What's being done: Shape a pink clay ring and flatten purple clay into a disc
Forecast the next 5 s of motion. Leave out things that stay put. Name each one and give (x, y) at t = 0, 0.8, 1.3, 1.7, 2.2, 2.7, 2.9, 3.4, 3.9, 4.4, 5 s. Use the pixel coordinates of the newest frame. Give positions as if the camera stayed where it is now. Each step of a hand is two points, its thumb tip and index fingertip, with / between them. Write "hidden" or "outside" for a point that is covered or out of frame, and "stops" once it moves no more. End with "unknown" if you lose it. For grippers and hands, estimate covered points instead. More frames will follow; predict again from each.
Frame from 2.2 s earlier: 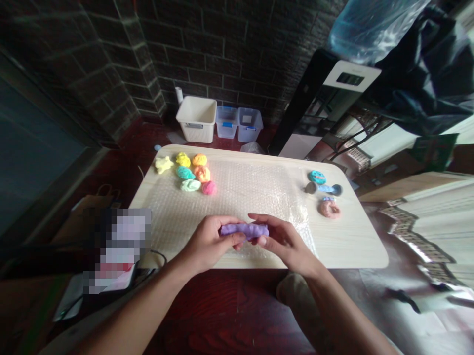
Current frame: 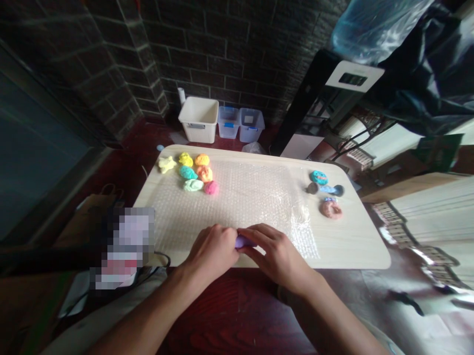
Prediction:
purple clay: (241, 242) (243, 237) (255, 225) (251, 221) (250, 225) (255, 232) (252, 229) (243, 235) (248, 226) (244, 237) (238, 234)
left hand: (236, 245)/(237, 245) (241, 242)/(248, 219) (252, 230)/(253, 233) (250, 229)/(247, 216) (241, 216)/(250, 212) (254, 236)/(249, 236) (250, 229)/(244, 230) (246, 225)/(247, 239) (246, 226)/(247, 212) (247, 223)/(250, 231) (258, 244)/(254, 226)
right hand: (242, 249)/(231, 234) (252, 246)/(242, 242) (264, 229)/(260, 217) (258, 222)/(248, 217) (260, 240)/(251, 221) (257, 241)/(263, 234) (253, 238)/(254, 226) (248, 236)/(239, 214) (256, 229)/(253, 209) (243, 244)/(239, 218) (237, 250)/(237, 219)

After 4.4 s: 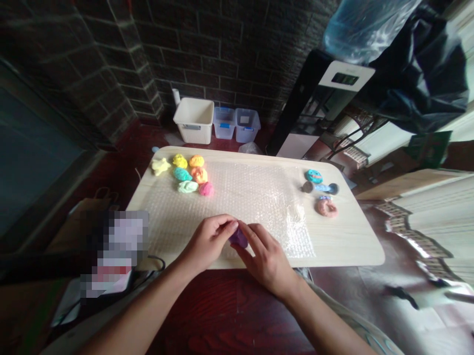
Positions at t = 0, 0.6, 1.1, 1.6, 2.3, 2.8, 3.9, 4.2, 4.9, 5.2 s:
purple clay: (238, 238) (232, 235) (228, 236) (225, 236) (238, 233) (244, 231) (248, 226) (245, 226) stops
left hand: (240, 224)/(244, 231) (252, 244)/(248, 226) (239, 221)/(235, 236) (228, 208)/(227, 229) (234, 216)/(231, 229) (245, 228)/(245, 226) (245, 226)/(247, 222) (246, 230)/(246, 225) (249, 232)/(249, 216) (246, 230)/(247, 221)
right hand: (237, 245)/(233, 219) (231, 251)/(230, 220) (237, 252)/(238, 214) (226, 262)/(231, 225) (239, 242)/(236, 225) (240, 241)/(240, 222) (251, 228)/(251, 214) (242, 242)/(246, 213) (245, 235)/(247, 219) (243, 238)/(243, 226)

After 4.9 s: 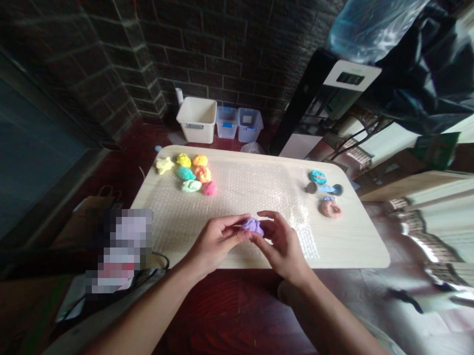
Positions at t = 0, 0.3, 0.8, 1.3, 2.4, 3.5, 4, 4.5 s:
purple clay: (252, 228) (249, 228) (250, 230) (258, 241) hidden (198, 223) (210, 228) (223, 234)
left hand: (254, 232)/(254, 216) (251, 230)/(252, 221) (253, 229)/(253, 227) (252, 233)/(253, 225) (224, 207)/(228, 208) (204, 185)/(198, 214) unknown
right hand: (250, 235)/(252, 218) (248, 238)/(248, 226) (248, 236)/(247, 233) (252, 225)/(241, 213) (235, 193)/(240, 220) (234, 199)/(227, 185) (194, 234)/(189, 201) (208, 219)/(200, 218)

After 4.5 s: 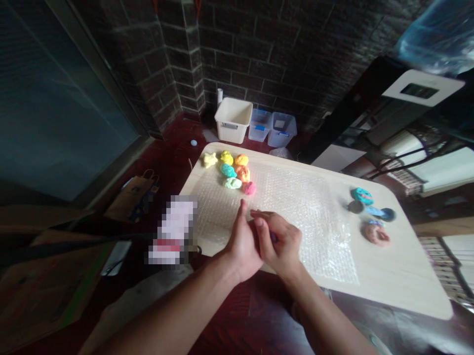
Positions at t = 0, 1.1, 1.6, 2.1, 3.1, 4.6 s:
purple clay: (273, 238) (264, 232) (294, 240) hidden hidden (270, 233)
left hand: (247, 203)/(275, 214) (256, 194)/(266, 227) (283, 215)/(306, 225) (253, 198)/(263, 190) unknown
right hand: (262, 220)/(252, 217) (254, 251)/(263, 204) (301, 223)/(291, 206) (290, 213)/(284, 218) (276, 241)/(273, 209) (269, 250)/(267, 209)

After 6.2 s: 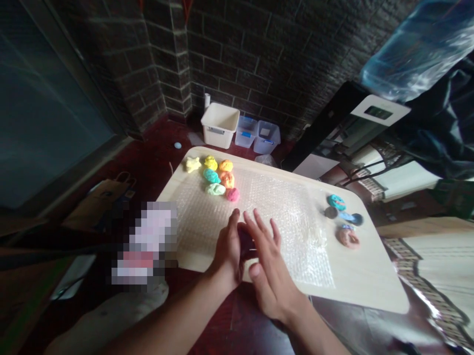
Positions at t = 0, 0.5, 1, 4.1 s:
purple clay: (245, 243) (255, 244) (257, 253) (263, 268)
right hand: (249, 269)/(245, 218) (264, 248)/(265, 215) (244, 260)/(248, 221) (296, 249)/(274, 208)

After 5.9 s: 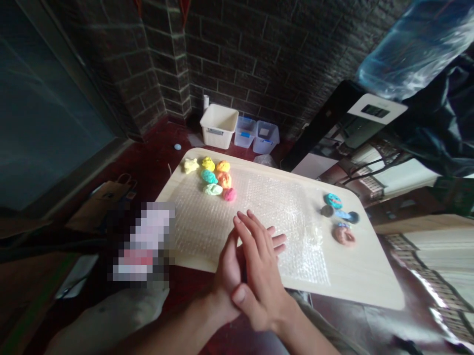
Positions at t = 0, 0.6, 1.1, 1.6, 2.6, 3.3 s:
purple clay: (241, 262) (255, 232) (248, 253) (241, 261) (266, 231) (265, 240)
left hand: (238, 218)/(277, 226) (225, 205)/(255, 208) (237, 210)/(277, 220) (236, 216)/(275, 222) (267, 236)/(271, 224) (267, 229)/(271, 227)
right hand: (241, 288)/(238, 218) (253, 242)/(253, 232) (237, 263)/(242, 216) (236, 276)/(230, 220) (271, 237)/(268, 232) (255, 255)/(256, 225)

